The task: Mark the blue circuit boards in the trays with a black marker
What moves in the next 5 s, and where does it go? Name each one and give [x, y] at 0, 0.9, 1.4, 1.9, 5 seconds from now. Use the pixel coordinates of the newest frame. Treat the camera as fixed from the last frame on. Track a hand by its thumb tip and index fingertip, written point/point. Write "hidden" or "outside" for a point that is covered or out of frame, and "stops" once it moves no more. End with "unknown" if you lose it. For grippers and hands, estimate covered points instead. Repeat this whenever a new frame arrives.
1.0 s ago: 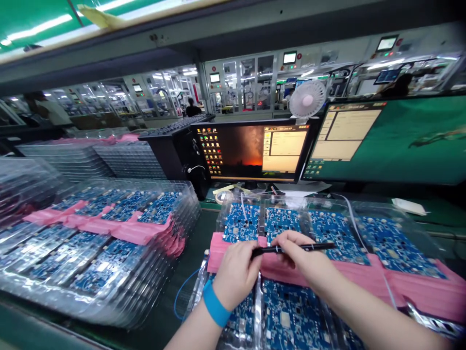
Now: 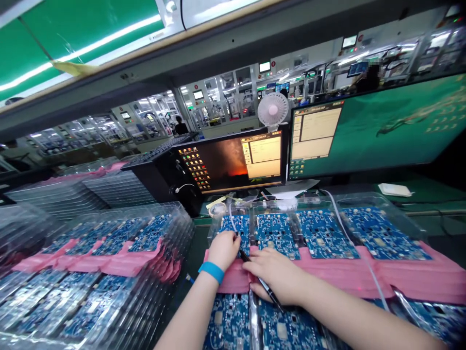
white test cable: [232, 218] [233, 218] [250, 241] stops
left hand: [240, 237]/[238, 244] [226, 261]/[222, 274] [232, 303]/[231, 317] [234, 301]/[234, 313] unknown

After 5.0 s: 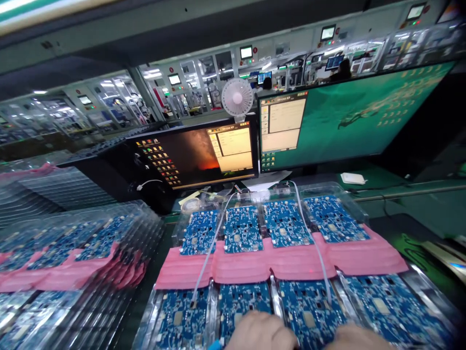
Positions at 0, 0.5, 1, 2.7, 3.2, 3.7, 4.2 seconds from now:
white test cable: [312, 236] [312, 236] [312, 236] [312, 236] [310, 234] [320, 217] [318, 193]

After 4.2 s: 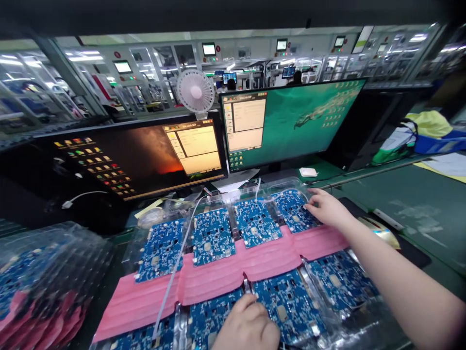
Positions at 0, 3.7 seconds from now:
white test cable: [284, 191] [245, 244]
left hand: [277, 326]/[273, 334] outside
right hand: [307, 206]/[311, 210] outside

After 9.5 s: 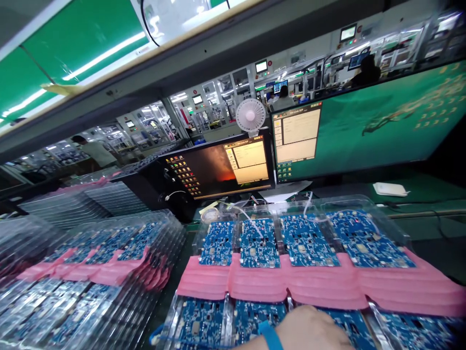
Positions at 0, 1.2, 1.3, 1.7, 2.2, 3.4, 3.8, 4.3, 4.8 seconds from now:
black marker pen: hidden hidden outside [442, 262] outside [398, 337] [336, 271] stops
black marker cap: hidden [343, 342] [339, 325] [342, 320] [342, 316] [339, 328] hidden hidden hidden
white test cable: [324, 212] [324, 212] [324, 212] [324, 212] [324, 212] [324, 212] [322, 212] [346, 205] hidden
left hand: outside outside/[334, 336] [348, 347]/[338, 326] [338, 329]/[346, 323] [343, 329]/[347, 318] [341, 339]/[349, 322] [319, 285]/[326, 280] [317, 285]/[323, 288] [319, 286]/[323, 286]

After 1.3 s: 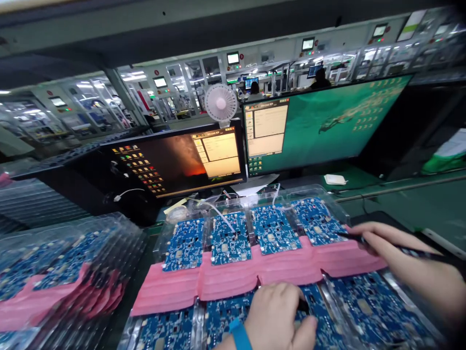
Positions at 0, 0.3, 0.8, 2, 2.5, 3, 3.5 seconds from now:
black marker pen: [390, 247] [370, 235] [388, 244] [346, 304] [299, 257] stops
white test cable: [285, 201] [285, 201] [285, 201] [285, 201] [288, 204] [306, 196] hidden
left hand: [310, 324]/[302, 306] [303, 310]/[308, 302] [307, 309]/[309, 298] [305, 319]/[311, 301] [286, 273]/[292, 267] [285, 273]/[289, 275] [286, 274]/[290, 272]
right hand: [359, 229]/[350, 230] [338, 227]/[336, 231] [351, 229]/[346, 230] [327, 325]/[304, 280] [326, 218]/[329, 219] [331, 212]/[336, 220] unknown

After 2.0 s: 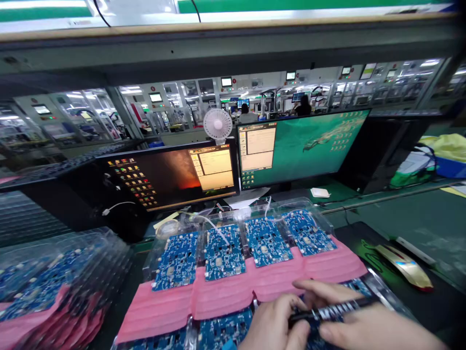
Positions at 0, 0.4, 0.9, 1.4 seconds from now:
black marker pen: [336, 309] [293, 267] stops
white test cable: [277, 218] [281, 216] [297, 208] hidden
left hand: [301, 328]/[305, 309] [281, 283]/[287, 277] [280, 283]/[284, 286] [281, 284]/[285, 283]
right hand: [321, 331]/[298, 289] [316, 228]/[318, 229] [320, 223]/[325, 230] unknown

